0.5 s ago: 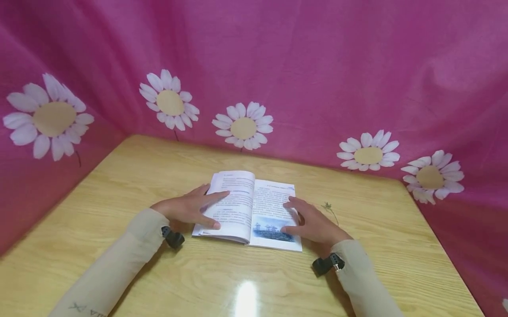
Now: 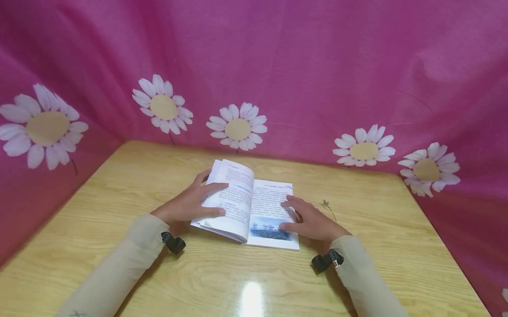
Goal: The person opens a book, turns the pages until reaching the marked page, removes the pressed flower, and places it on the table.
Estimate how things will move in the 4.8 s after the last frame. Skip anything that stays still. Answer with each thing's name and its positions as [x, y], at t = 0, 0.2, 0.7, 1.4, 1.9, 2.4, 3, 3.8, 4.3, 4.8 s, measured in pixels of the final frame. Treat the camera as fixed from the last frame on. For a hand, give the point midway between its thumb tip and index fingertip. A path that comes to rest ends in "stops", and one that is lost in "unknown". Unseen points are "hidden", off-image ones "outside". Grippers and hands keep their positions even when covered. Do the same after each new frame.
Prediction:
red paperback book: [249, 206] [250, 205] [258, 206] [272, 207] [270, 212] [269, 212] [271, 211] [270, 212] [269, 210] hidden
left hand: [232, 196] [236, 193] [258, 185] [305, 198] [307, 213] [309, 213] [281, 210] [269, 222] [267, 220] unknown
right hand: [282, 212] [283, 212] [291, 205] [321, 188] [324, 189] [320, 191] [301, 199] [279, 219] [276, 217] unknown

